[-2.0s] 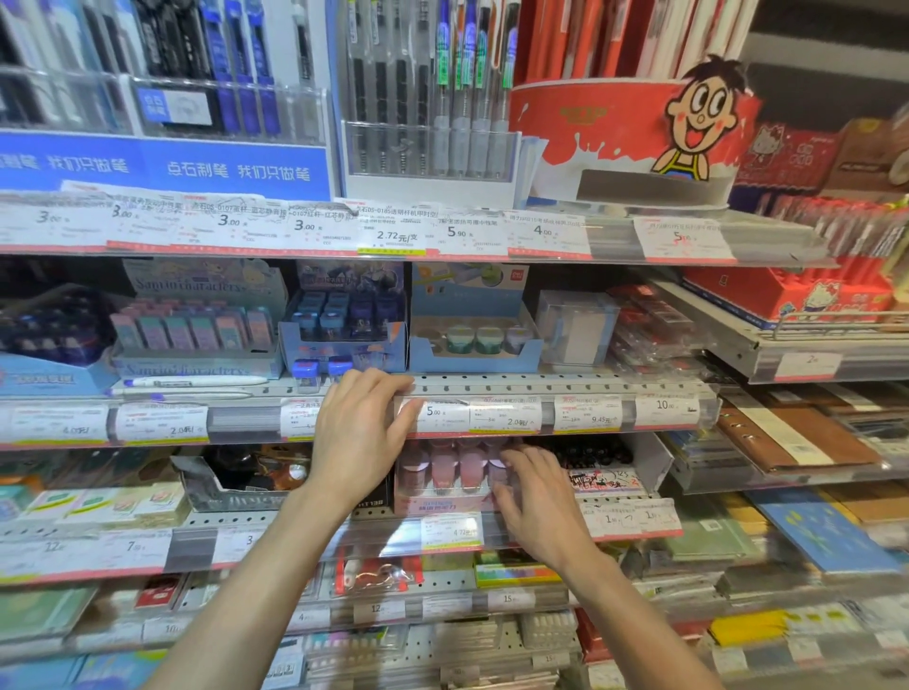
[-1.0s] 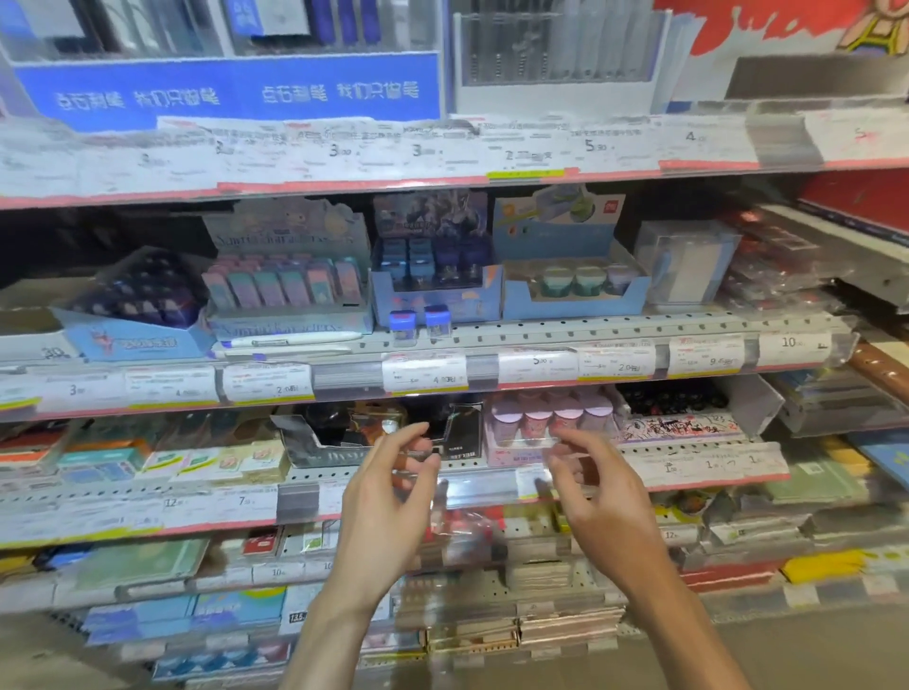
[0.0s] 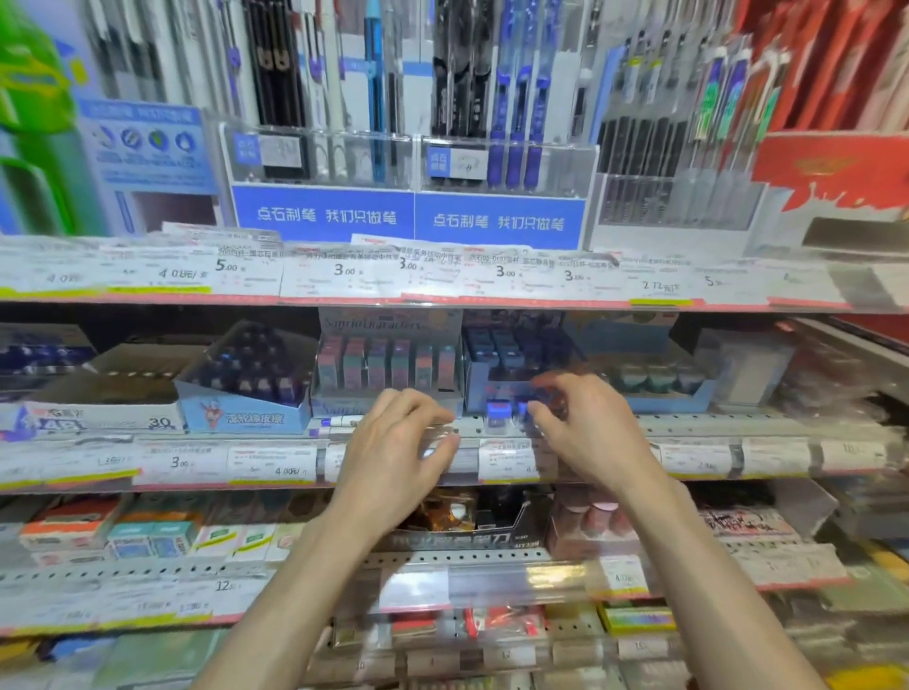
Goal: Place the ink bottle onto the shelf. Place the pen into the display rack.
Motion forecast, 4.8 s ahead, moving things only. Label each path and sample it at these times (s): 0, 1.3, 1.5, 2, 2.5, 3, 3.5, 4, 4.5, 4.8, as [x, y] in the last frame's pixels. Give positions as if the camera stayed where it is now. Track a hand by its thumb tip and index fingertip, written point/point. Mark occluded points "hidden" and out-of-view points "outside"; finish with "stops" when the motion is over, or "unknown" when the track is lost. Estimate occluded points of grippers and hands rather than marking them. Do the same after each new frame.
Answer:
small blue-capped ink bottle: [527, 414] [545, 364] stops
small blue-capped ink bottle: [498, 415] [498, 415] [498, 415] [497, 416] [580, 354] [569, 364] stops
left hand: [456, 435]/[451, 420] [461, 439]/[451, 433] [461, 440]/[451, 432] [462, 437]/[451, 431] [463, 437]/[452, 433] [461, 438]/[453, 434] [461, 437]/[452, 434] [428, 472]/[427, 449] [331, 505]/[330, 480] [255, 478]/[256, 454]
right hand: [532, 400]/[534, 380] [546, 367]/[540, 358] [542, 374]/[536, 362] [485, 411]/[490, 400] [564, 350]/[568, 341] [559, 358]/[558, 357] [564, 371]/[565, 349] [544, 492]/[546, 464] [484, 524]/[481, 504] [420, 503]/[413, 485]

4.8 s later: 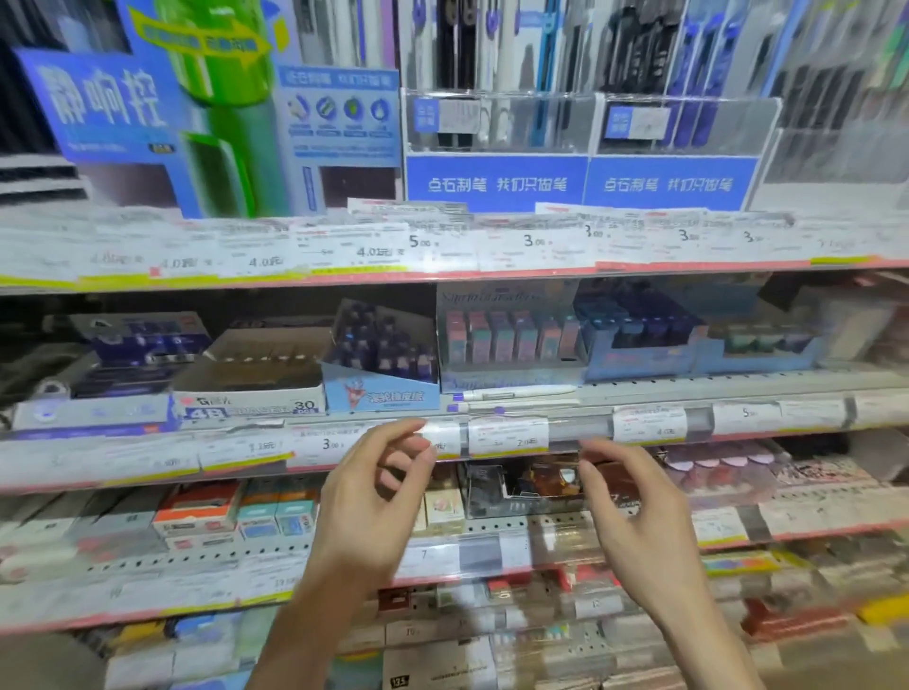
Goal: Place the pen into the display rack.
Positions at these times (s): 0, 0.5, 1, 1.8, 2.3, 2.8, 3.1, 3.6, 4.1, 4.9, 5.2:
white pen with purple accents: [511, 393] [511, 393] [509, 401] [518, 379] [501, 363] [454, 178] [473, 129] outside outside outside [491, 3]
left hand: [427, 454]/[427, 430] [483, 414]/[472, 382] [506, 401]/[488, 394] [504, 389]/[494, 379] [473, 366]/[469, 362] [475, 162]/[455, 150] [481, 103]/[473, 81] [456, 121]/[463, 79] [446, 131]/[459, 79] [440, 134]/[456, 79] [438, 132]/[458, 77]
right hand: [585, 470]/[577, 452] [554, 392]/[553, 377] [544, 411]/[536, 399] [554, 370]/[545, 373] [556, 362]/[542, 357] [455, 196]/[457, 170] [493, 146]/[485, 133] outside outside outside [503, 27]/outside

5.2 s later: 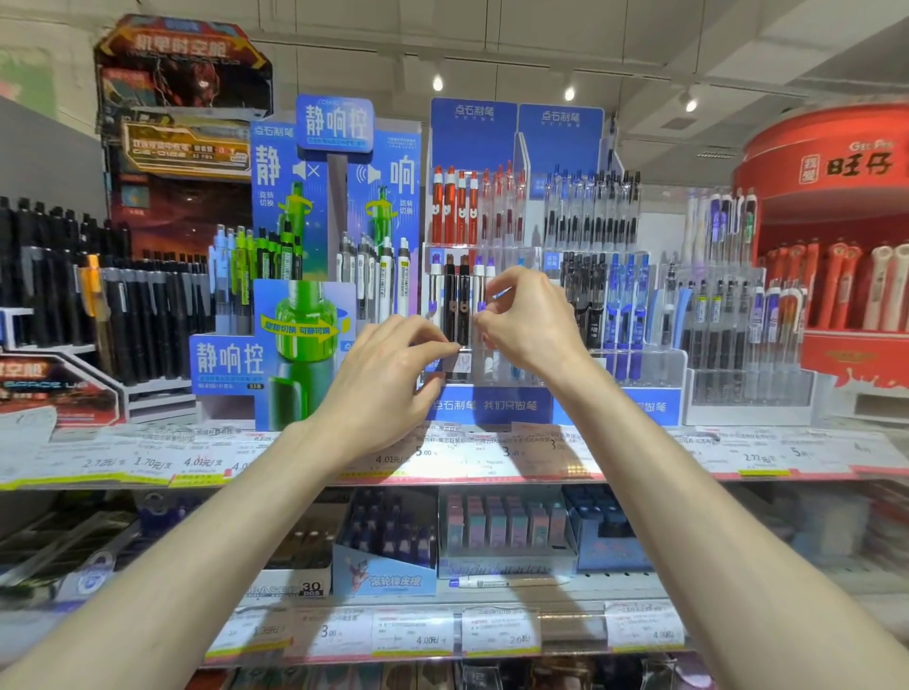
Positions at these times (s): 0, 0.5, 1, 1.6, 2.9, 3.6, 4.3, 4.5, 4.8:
white pen with purple accents: [506, 580] [506, 580] [506, 580] [506, 580] [521, 587] [518, 597] [517, 572] [520, 579] [507, 582]
left hand: [441, 375]/[455, 342] [442, 375]/[454, 343] [445, 371]/[455, 343] [412, 470]/[416, 434] [497, 601]/[496, 579] [499, 590]/[498, 573] [499, 579]/[498, 570] [495, 587]/[497, 579] [482, 584]/[489, 573]
right hand: [486, 312]/[486, 287] [486, 314]/[484, 300] [483, 314]/[487, 302] [546, 463]/[541, 443] [547, 591]/[543, 575] [543, 592]/[535, 589] [541, 568]/[533, 564] [542, 581]/[537, 576] [533, 583]/[532, 583]

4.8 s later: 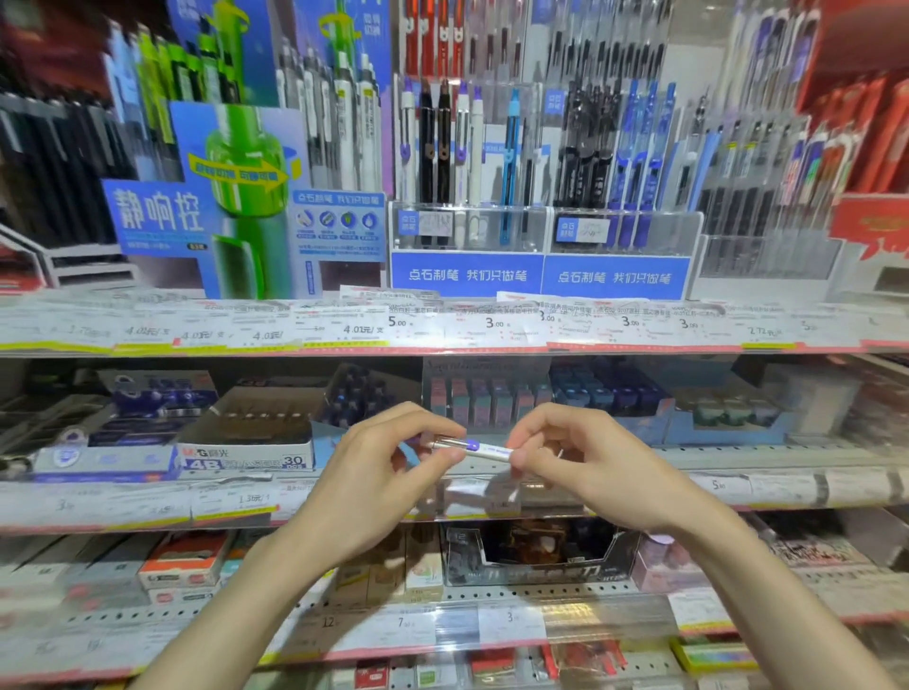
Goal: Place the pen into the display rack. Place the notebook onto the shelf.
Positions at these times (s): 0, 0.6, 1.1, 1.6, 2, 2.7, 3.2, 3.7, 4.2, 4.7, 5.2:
white pen with purple accents: [486, 450] [469, 299] [490, 207] [497, 98] [489, 109] [479, 152] [480, 156] [476, 166] [476, 166] hidden hidden
left hand: [459, 452]/[467, 442] [437, 286]/[444, 274] [410, 220]/[416, 191] [418, 229]/[438, 202] [416, 234]/[438, 199] [416, 234]/[435, 199] [418, 232]/[438, 194] [420, 244]/[428, 213] [417, 462]/[430, 439] [410, 644]/[404, 626] [224, 634]/[234, 615]
right hand: [512, 450]/[511, 451] [488, 305]/[487, 305] [505, 224]/[502, 212] [492, 84]/[502, 75] [482, 101]/[492, 94] [479, 158]/[496, 138] [483, 170]/[492, 159] [511, 189]/[520, 164] [589, 468]/[582, 454] [529, 642]/[523, 631] [386, 617]/[376, 611]

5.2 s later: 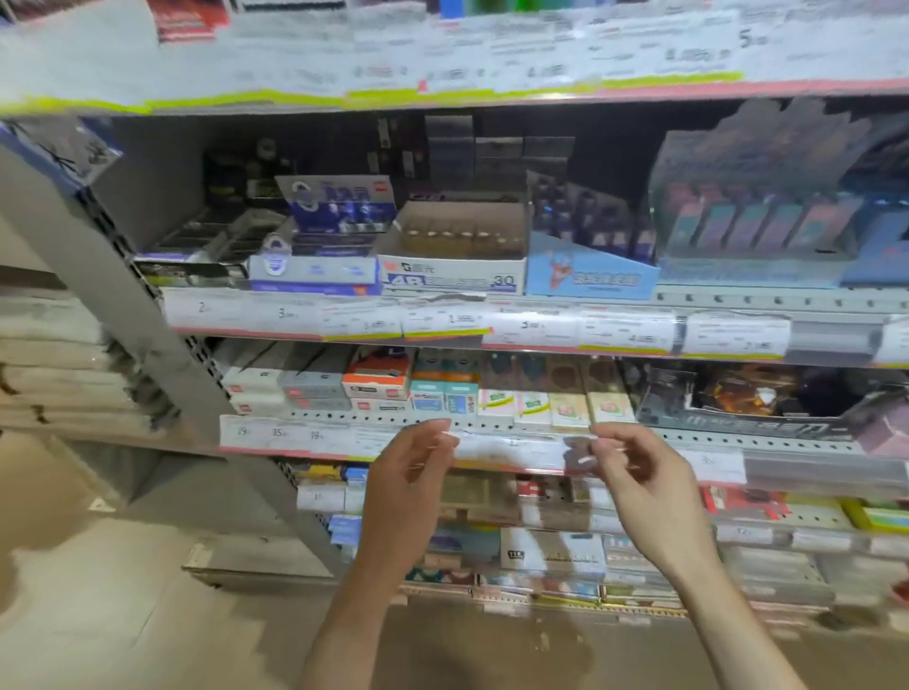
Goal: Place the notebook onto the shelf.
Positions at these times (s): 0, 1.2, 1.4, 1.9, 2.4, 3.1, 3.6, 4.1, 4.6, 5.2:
green floral notebook: [469, 494] [446, 489] [448, 504] [449, 525] [465, 571] [670, 667] outside outside outside outside
left hand: [450, 441]/[457, 426] [406, 495]/[404, 480] [412, 494]/[411, 490] [416, 501]/[417, 493] [426, 572]/[424, 560] [601, 669]/[597, 646] outside outside outside outside
right hand: [601, 446]/[592, 438] [497, 492]/[503, 487] [495, 517]/[495, 499] [488, 501]/[500, 496] [508, 578]/[518, 567] [734, 676]/[732, 648] outside outside outside outside

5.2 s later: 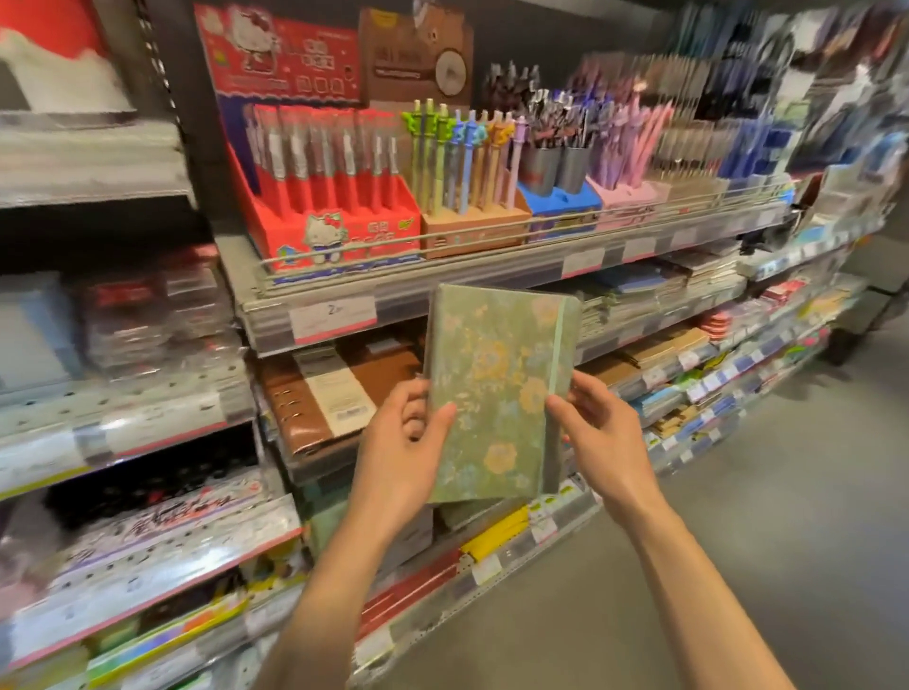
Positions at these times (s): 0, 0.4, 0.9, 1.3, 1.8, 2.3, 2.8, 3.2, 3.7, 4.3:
green floral notebook: [500, 393] [541, 355] [578, 362] [578, 327] [579, 315] [589, 314] [564, 299] stops
left hand: [454, 405]/[447, 391] [539, 359]/[530, 351] [581, 364]/[570, 363] [565, 318]/[560, 323] [583, 313]/[551, 305] [612, 338]/[579, 315] [576, 310]/[550, 299] [571, 309]/[547, 300] [552, 373]/[539, 354] [376, 380]/[365, 355]
right hand: [551, 397]/[556, 367] [587, 342]/[587, 321] [623, 340]/[610, 327] [632, 301]/[619, 283] [630, 302]/[619, 290] [638, 330]/[620, 305] [612, 301]/[598, 290] [605, 303]/[595, 287] [602, 368]/[595, 354] [483, 352]/[472, 341]

